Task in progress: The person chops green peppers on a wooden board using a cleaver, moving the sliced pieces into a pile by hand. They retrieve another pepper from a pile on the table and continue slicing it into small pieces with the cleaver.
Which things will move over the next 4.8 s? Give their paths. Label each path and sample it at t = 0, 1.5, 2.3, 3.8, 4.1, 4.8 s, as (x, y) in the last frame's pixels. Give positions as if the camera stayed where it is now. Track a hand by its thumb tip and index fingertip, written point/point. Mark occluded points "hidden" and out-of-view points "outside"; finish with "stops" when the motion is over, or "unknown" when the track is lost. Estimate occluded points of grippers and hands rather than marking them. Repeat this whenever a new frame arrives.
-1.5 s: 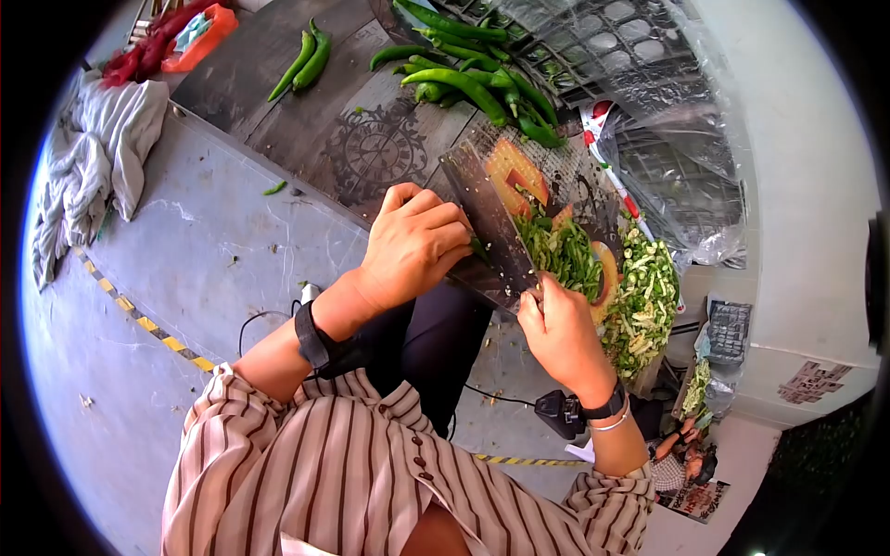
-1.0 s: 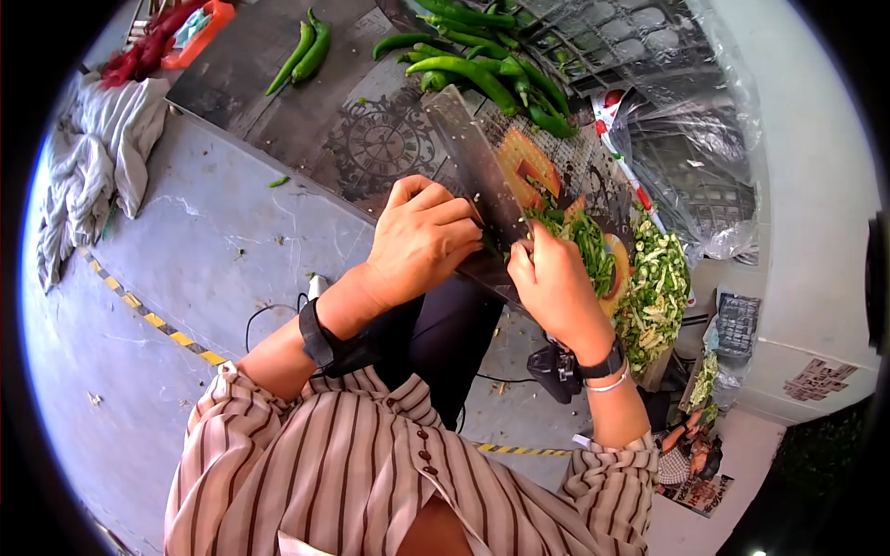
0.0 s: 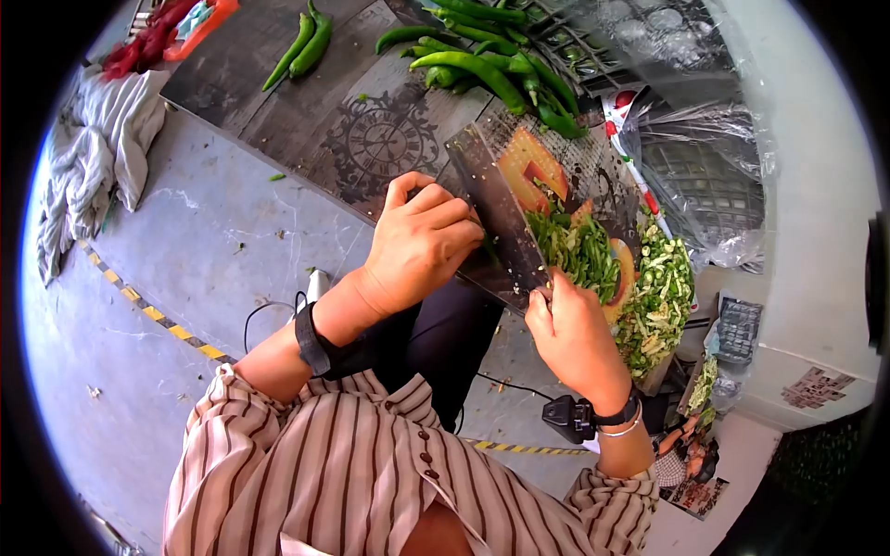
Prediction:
steel cleaver with red-brown handle: (499, 215) (497, 219) (643, 299) (589, 273) (556, 243) (541, 231)
short green pepper piece: (488, 249) hidden (513, 247) (520, 251) stops
left hand: (471, 244)/(474, 236) (473, 244)/(477, 238) (496, 243)/(506, 237) (509, 247)/(523, 241) (509, 252)/(519, 245) (506, 246)/(509, 246)
right hand: (531, 292)/(542, 298) (532, 294)/(545, 297) (614, 336)/(611, 343) (564, 334)/(566, 343) (548, 317)/(561, 322) (552, 300)/(565, 303)

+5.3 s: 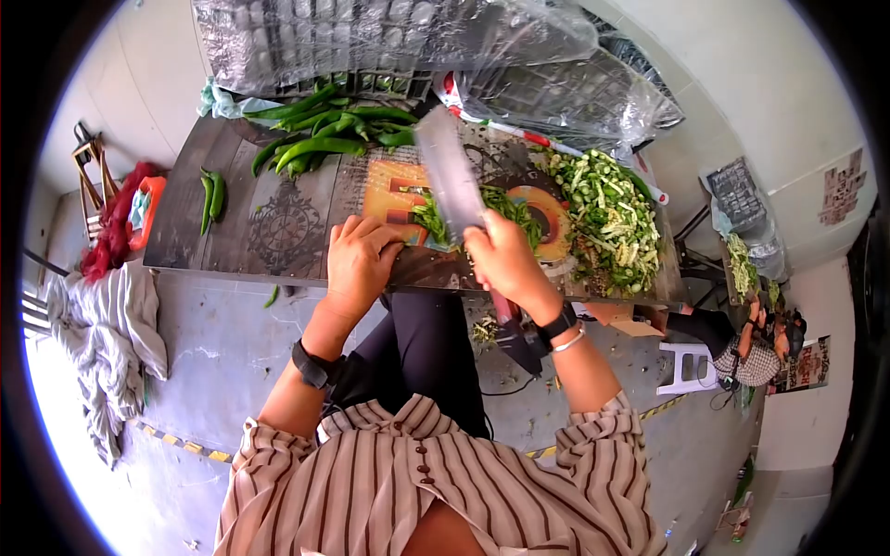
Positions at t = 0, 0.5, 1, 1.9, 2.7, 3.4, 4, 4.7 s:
steel cleaver with red-brown handle: (452, 181) (573, 271) (533, 250) (502, 241) (518, 233) (554, 254) (574, 262) (667, 147)
bunch of sliced green pepper strips: (487, 217) (479, 223) (489, 223) (490, 205) (510, 196) (544, 218) (571, 229) (589, 25)
left hand: (396, 246)/(400, 238) (428, 251)/(425, 196) (455, 258)/(459, 183) (475, 239)/(480, 175) (411, 224)/(402, 184) (388, 228)/(383, 196) (383, 230)/(384, 204) (386, 231)/(388, 210)
right hand: (468, 231)/(470, 236) (576, 301)/(573, 310) (538, 274)/(537, 281) (504, 255)/(506, 262) (530, 250)/(528, 257) (566, 277)/(569, 297) (592, 288)/(592, 305) (675, 178)/(672, 183)

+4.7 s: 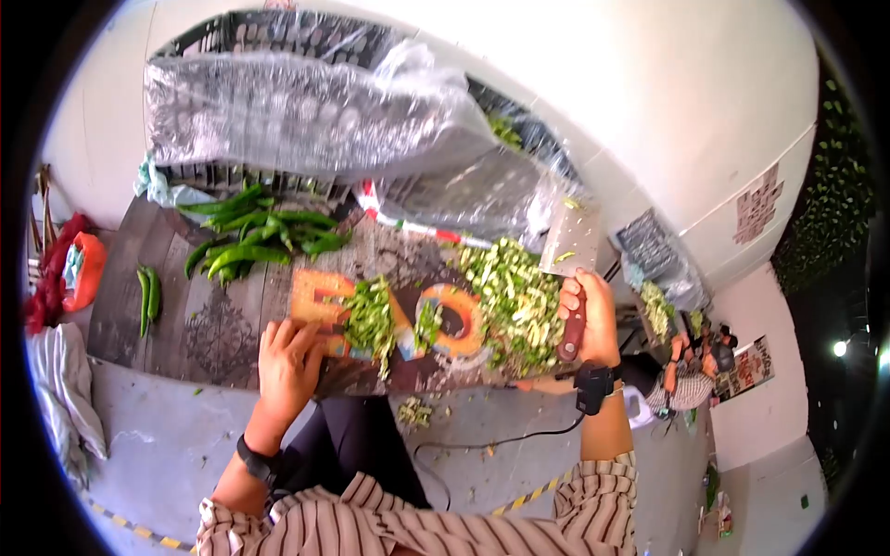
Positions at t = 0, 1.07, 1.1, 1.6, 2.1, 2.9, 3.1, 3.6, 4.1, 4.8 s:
steel cleaver with red-brown handle: (572, 243) (429, 330) (424, 329) (406, 325) (426, 330) (503, 333) (579, 188) (563, 252) (454, 368) (416, 374)
bunch of sliced green pepper strips: (369, 317) (380, 317) (381, 317) (394, 307) (417, 301) (494, 316) (574, 168) (501, 131) hidden hidden
small clump of green pepper scraps: hidden hidden hidden hidden (363, 286) (363, 286) (363, 286) (363, 286) (369, 281) (361, 334)
left hand: (316, 345)/(316, 325) (353, 339)/(357, 286) (355, 337)/(359, 287) (381, 322)/(390, 272) (337, 333)/(330, 292) (317, 349)/(314, 312) (316, 350)/(315, 314) (319, 353)/(319, 318) (371, 289)/(377, 261) (342, 383)/(342, 313)
right hand: (579, 271)/(576, 275) (440, 357)/(434, 360) (434, 356)/(430, 360) (413, 347)/(413, 353) (439, 347)/(439, 355) (516, 359)/(517, 375) (593, 214)/(591, 231) (567, 281)/(565, 294) (465, 406)/(462, 411) (429, 413)/(424, 419)

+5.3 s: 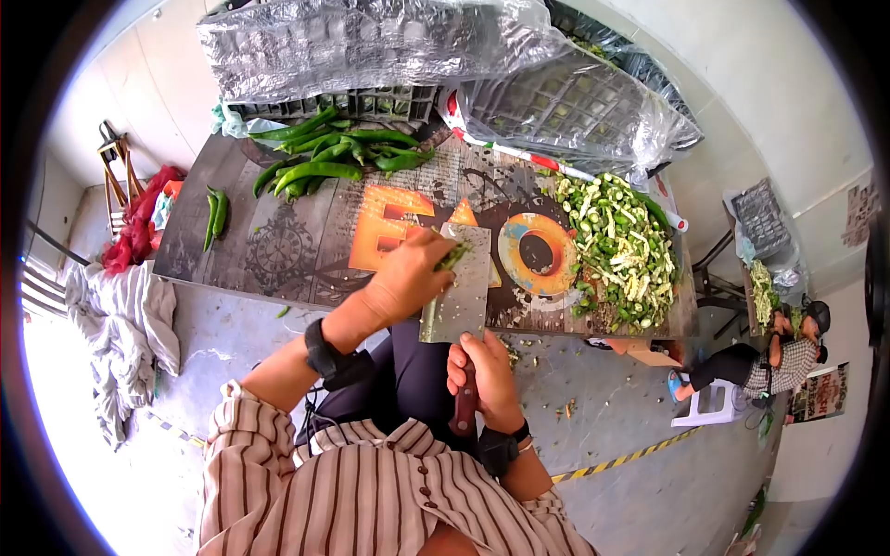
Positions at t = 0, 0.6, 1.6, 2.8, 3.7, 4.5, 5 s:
steel cleaver with red-brown handle: (459, 295) (505, 294) (382, 257) (488, 193) (463, 290) (608, 304) (503, 248)
small clump of green pepper scraps: (452, 256) (505, 272) hidden hidden hidden hidden hidden
left hand: (446, 278)/(450, 246) (343, 250)/(343, 237) (327, 252)/(326, 226) (331, 252)/(335, 233) (339, 251)/(340, 232) stops
right hand: (465, 336)/(460, 340) (512, 342)/(508, 357) (399, 306)/(401, 309) (490, 222)/(491, 225) (479, 350)/(480, 352) (609, 344)/(610, 352) (514, 286)/(512, 287)

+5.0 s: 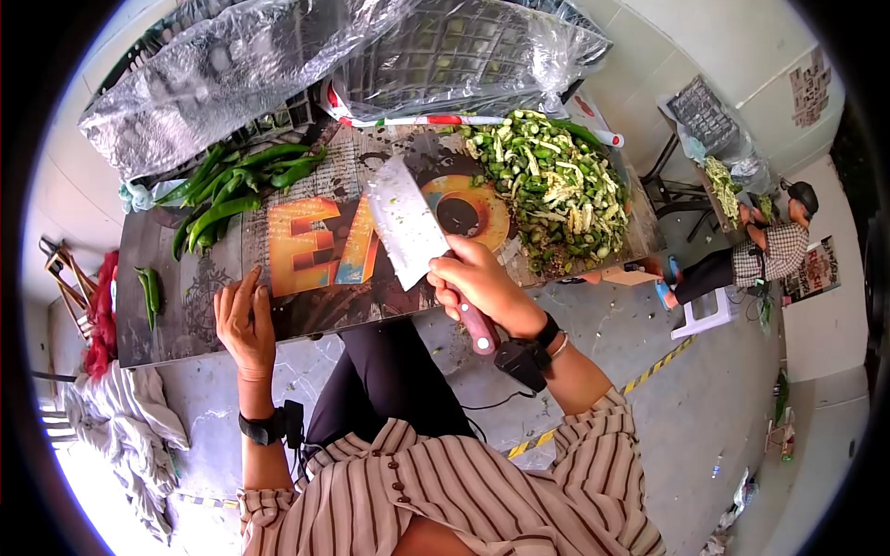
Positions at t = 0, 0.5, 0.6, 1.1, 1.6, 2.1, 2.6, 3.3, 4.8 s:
steel cleaver with red-brown handle: (410, 227) (409, 252) (325, 290) (263, 309) (551, 253) (488, 291) (531, 401) (453, 272) (609, 302)
left hand: (257, 289)/(254, 271) (235, 323)/(211, 292) (217, 348)/(190, 315) (170, 403)/(145, 377) (280, 293)/(253, 259) (273, 278)/(260, 253) (271, 280)/(262, 257) (265, 343)/(255, 316) (272, 278)/(265, 255)
right hand: (434, 263)/(434, 264) (438, 311)/(440, 308) (363, 346)/(361, 340) (298, 354)/(301, 353) (530, 323)/(541, 296) (493, 357)/(513, 318) (522, 433)/(534, 410) (468, 325)/(461, 335) (594, 359)/(568, 343)

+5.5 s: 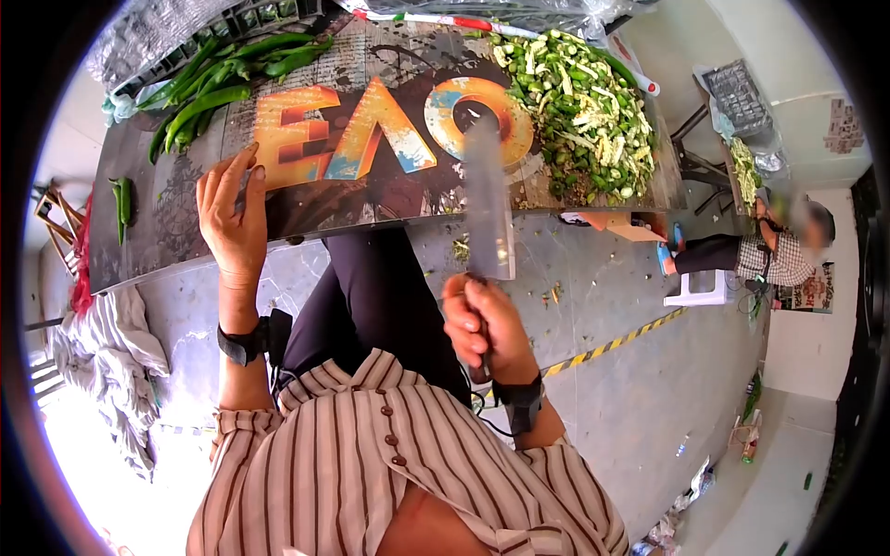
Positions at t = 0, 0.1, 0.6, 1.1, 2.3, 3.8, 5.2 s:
steel cleaver with red-brown handle: (488, 208) (530, 209) (444, 194) (580, 266) (636, 227) (569, 208) (518, 193)
left hand: (254, 168)/(252, 148) (254, 169)/(251, 148) (254, 172)/(253, 150) (255, 173)/(255, 152) (257, 173)/(258, 156) (261, 173)/(262, 157) (198, 123)/(189, 89)
right hand: (475, 280)/(452, 296) (511, 274)/(489, 286) (444, 269)/(428, 289) (556, 274)/(545, 270) (575, 310)/(582, 294) (570, 290)/(538, 291) (511, 251)/(485, 260)

